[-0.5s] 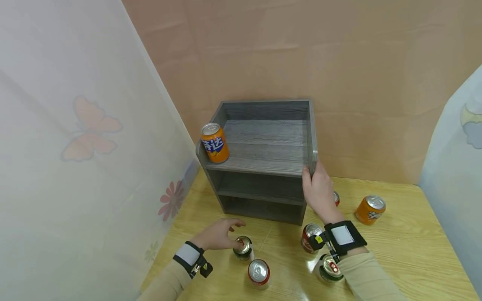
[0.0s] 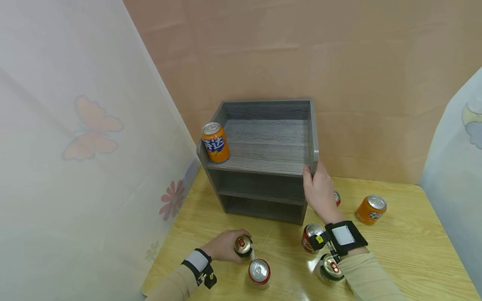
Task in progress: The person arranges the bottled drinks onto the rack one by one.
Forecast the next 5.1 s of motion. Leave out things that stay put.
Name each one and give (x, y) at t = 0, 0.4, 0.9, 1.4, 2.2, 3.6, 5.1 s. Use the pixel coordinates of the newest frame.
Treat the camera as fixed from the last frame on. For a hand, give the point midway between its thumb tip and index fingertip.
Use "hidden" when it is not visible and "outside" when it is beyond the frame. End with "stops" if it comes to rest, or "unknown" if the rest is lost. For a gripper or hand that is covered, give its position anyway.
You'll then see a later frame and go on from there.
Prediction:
green soda can: (243, 247) (246, 247) (245, 246) (243, 228) (236, 208) (227, 185) (230, 178)
left hand: (251, 253) (254, 253) (252, 254) (249, 232) (244, 210) (232, 184) (232, 172)

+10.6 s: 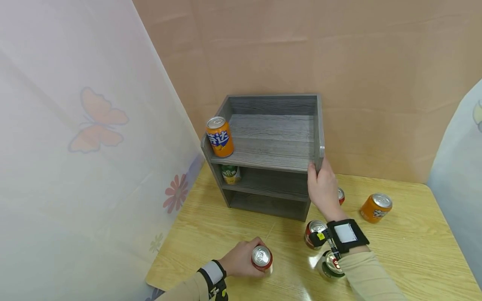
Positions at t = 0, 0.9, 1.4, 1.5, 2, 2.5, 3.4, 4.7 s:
red cola can: (262, 260) (255, 234) (253, 228) (252, 226) (248, 215) (242, 206) (239, 200) (242, 196)
left hand: (271, 266) (265, 236) (262, 230) (261, 228) (254, 218) (246, 207) (242, 201) (244, 195)

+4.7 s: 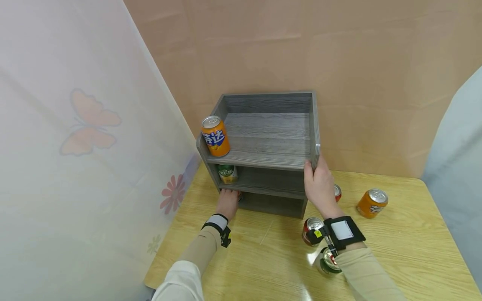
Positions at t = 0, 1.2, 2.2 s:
left hand: (241, 195) (240, 200) (202, 155)

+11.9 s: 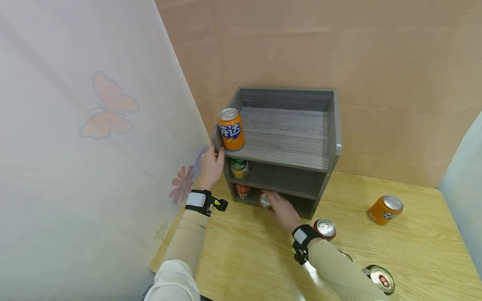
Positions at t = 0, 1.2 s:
right hand: (269, 203) (272, 193)

